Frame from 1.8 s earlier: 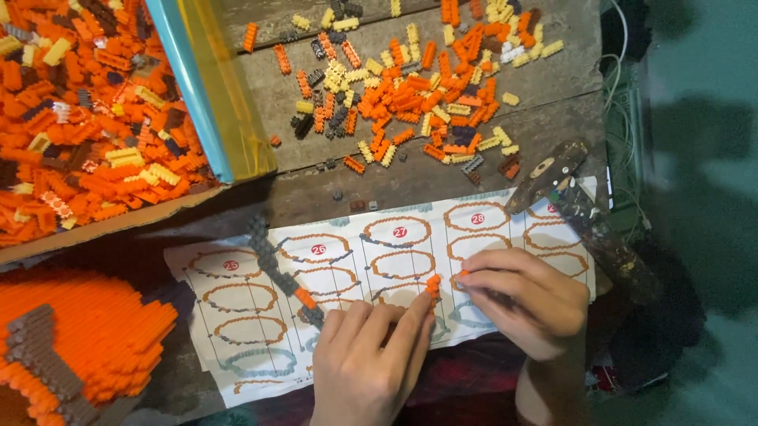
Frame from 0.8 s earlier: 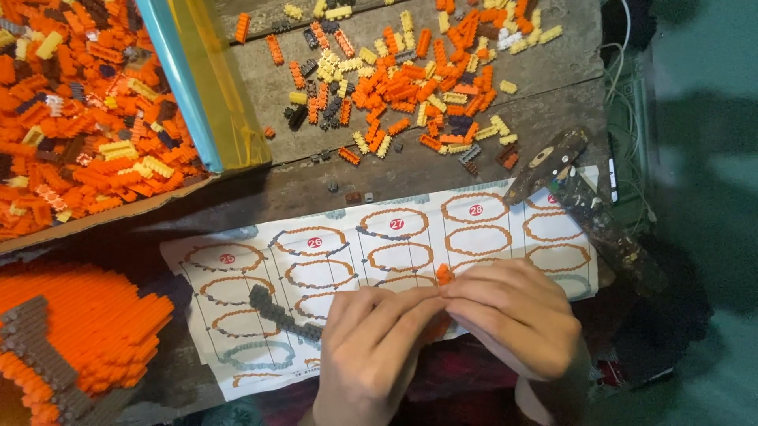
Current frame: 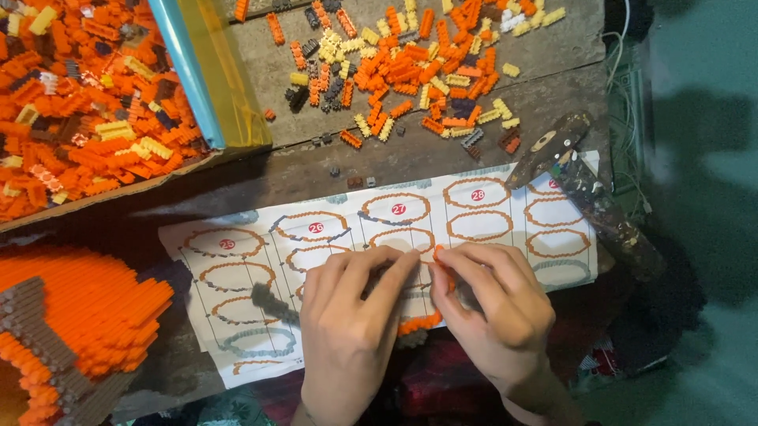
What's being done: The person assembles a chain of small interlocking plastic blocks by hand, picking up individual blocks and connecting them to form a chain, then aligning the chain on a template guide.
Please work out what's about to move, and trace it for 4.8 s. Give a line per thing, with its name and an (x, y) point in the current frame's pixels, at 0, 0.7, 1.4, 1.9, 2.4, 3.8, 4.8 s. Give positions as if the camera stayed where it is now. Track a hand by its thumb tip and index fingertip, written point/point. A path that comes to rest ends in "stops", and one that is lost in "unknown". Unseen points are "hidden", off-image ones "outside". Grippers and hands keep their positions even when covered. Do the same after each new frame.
curved orange and gray block chain: (355, 338) (361, 357) (359, 359) (362, 356) (363, 349) (326, 321) (309, 307)
left hand: (411, 289)/(414, 253) (411, 281)/(411, 253) (411, 281)/(410, 252) (412, 323)/(407, 282) (393, 365)/(398, 347) (429, 320)/(423, 275) (432, 328)/(429, 284)
right hand: (440, 272)/(441, 251) (427, 282)/(426, 265) (426, 285)/(422, 267) (426, 277)/(422, 259) (432, 269)/(433, 249) (463, 193)/(461, 177) (460, 275)/(455, 251)

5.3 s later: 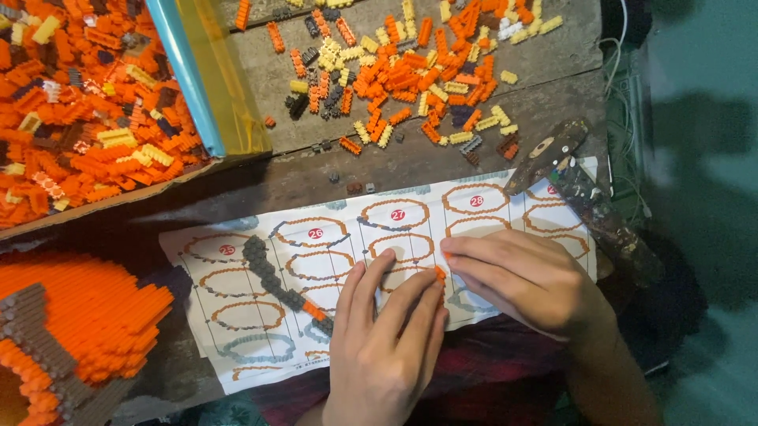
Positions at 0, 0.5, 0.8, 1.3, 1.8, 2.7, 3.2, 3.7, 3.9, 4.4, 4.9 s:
small orange block: (448, 252) (441, 263) (440, 265) (436, 266) (436, 267) (439, 265) hidden hidden hidden hidden hidden
left hand: (445, 312)/(441, 283) (447, 314)/(439, 290) (447, 314)/(439, 289) (446, 312)/(440, 288) (445, 313)/(439, 289) (442, 314)/(437, 291) (443, 317)/(437, 290) (440, 328)/(435, 299) (437, 328)/(433, 298) (434, 335)/(434, 308) (436, 336)/(438, 312)
right hand: (458, 285)/(454, 265) (456, 283)/(450, 269) (452, 283)/(449, 269) (461, 294)/(452, 274) (461, 301)/(446, 270) (457, 323)/(441, 289) (476, 249)/(467, 232) (467, 131)/(456, 113) (485, 114)/(480, 96) (513, 63)/(508, 49) (499, 88)/(498, 74)

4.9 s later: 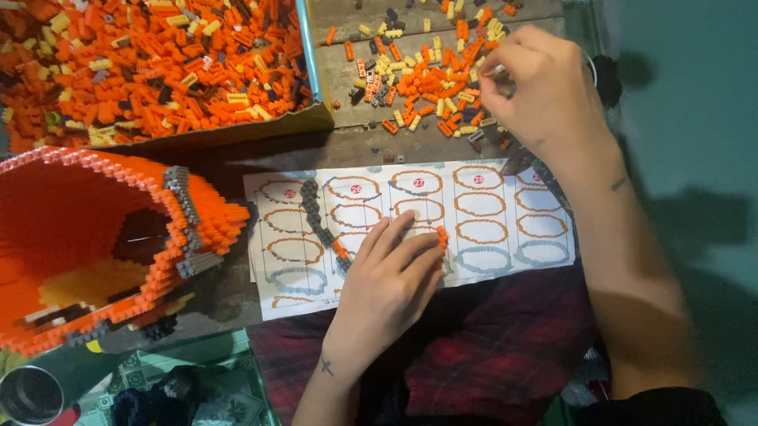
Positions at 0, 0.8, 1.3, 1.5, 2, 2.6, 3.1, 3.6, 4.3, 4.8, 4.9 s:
left hand: (436, 272)/(439, 249) (438, 265)/(439, 241) (439, 260)/(440, 238) (443, 263)/(442, 238) stops
right hand: (492, 80)/(490, 69) (469, 239)/(462, 220) (466, 247)/(459, 227) (459, 246)/(455, 224) (459, 243)/(457, 227) (459, 242)/(458, 231) (458, 240)/(459, 230) (460, 240)/(458, 227) (464, 236)/(464, 219) (460, 244)/(457, 226) (459, 246)/(456, 226)

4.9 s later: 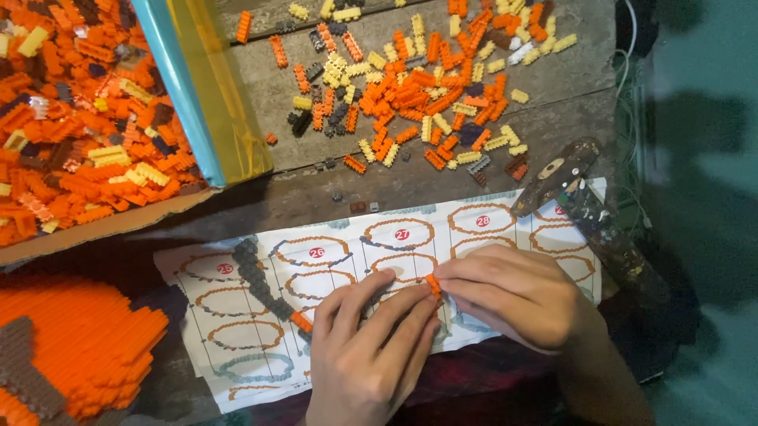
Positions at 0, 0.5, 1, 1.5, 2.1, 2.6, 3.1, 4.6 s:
small orange block: hidden hidden hidden hidden hidden hidden (449, 248) (432, 275)
right hand: (450, 305)/(447, 284) (445, 304)/(445, 282) (450, 310)/(451, 290) (452, 318)/(438, 284) (438, 281)/(435, 265) (454, 152)/(453, 140) (473, 280)/(455, 253) (448, 291)/(444, 275)

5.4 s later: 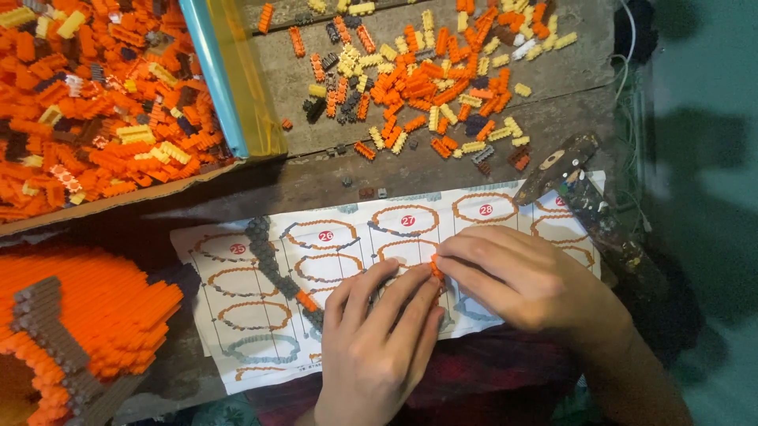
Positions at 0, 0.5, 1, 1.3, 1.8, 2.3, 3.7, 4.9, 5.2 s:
curved orange and gray block chain: (307, 302) (308, 303) (307, 305) (306, 307) (306, 311) (304, 311) (362, 359) (367, 367) (376, 383)
long orange block: (441, 148) (441, 148) (441, 148) (441, 148) (433, 155) (466, 240) (413, 242) hidden hidden
left hand: (441, 312)/(439, 280) (440, 311)/(433, 276) (440, 328)/(436, 287) (439, 323)/(433, 277) (437, 326)/(433, 281) (437, 327)/(432, 285) (404, 248)/(402, 239) (325, 321)/(322, 289) (311, 389)/(293, 345)
right hand: (458, 287)/(445, 260) (455, 287)/(436, 257) (451, 286)/(438, 258) (454, 271)/(441, 251) (441, 161)/(438, 138) (475, 259)/(471, 237) (418, 250)/(416, 247) (461, 262)/(454, 243) (447, 332)/(451, 300)

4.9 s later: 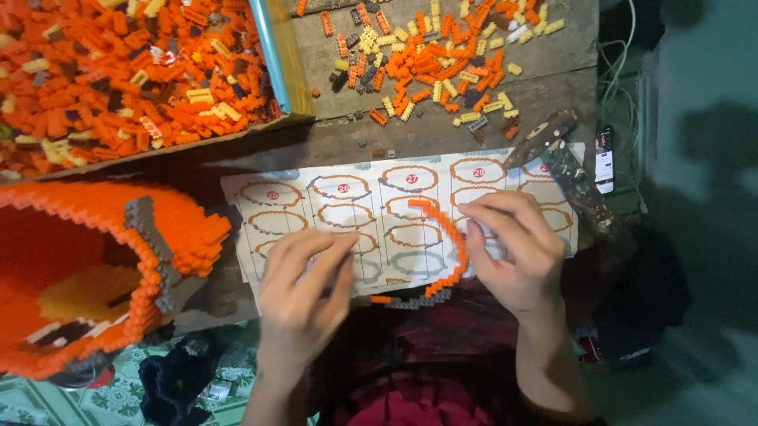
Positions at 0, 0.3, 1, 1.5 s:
curved orange and gray block chain: (384, 301) (390, 314) (408, 316) (412, 282)
left hand: (351, 263)/(351, 233) (335, 325)/(323, 283) (342, 310)/(336, 281) (349, 239)/(337, 221)
right hand: (471, 226)/(466, 206) (455, 288)/(460, 257) (450, 309)/(467, 249) (445, 288)/(478, 230)

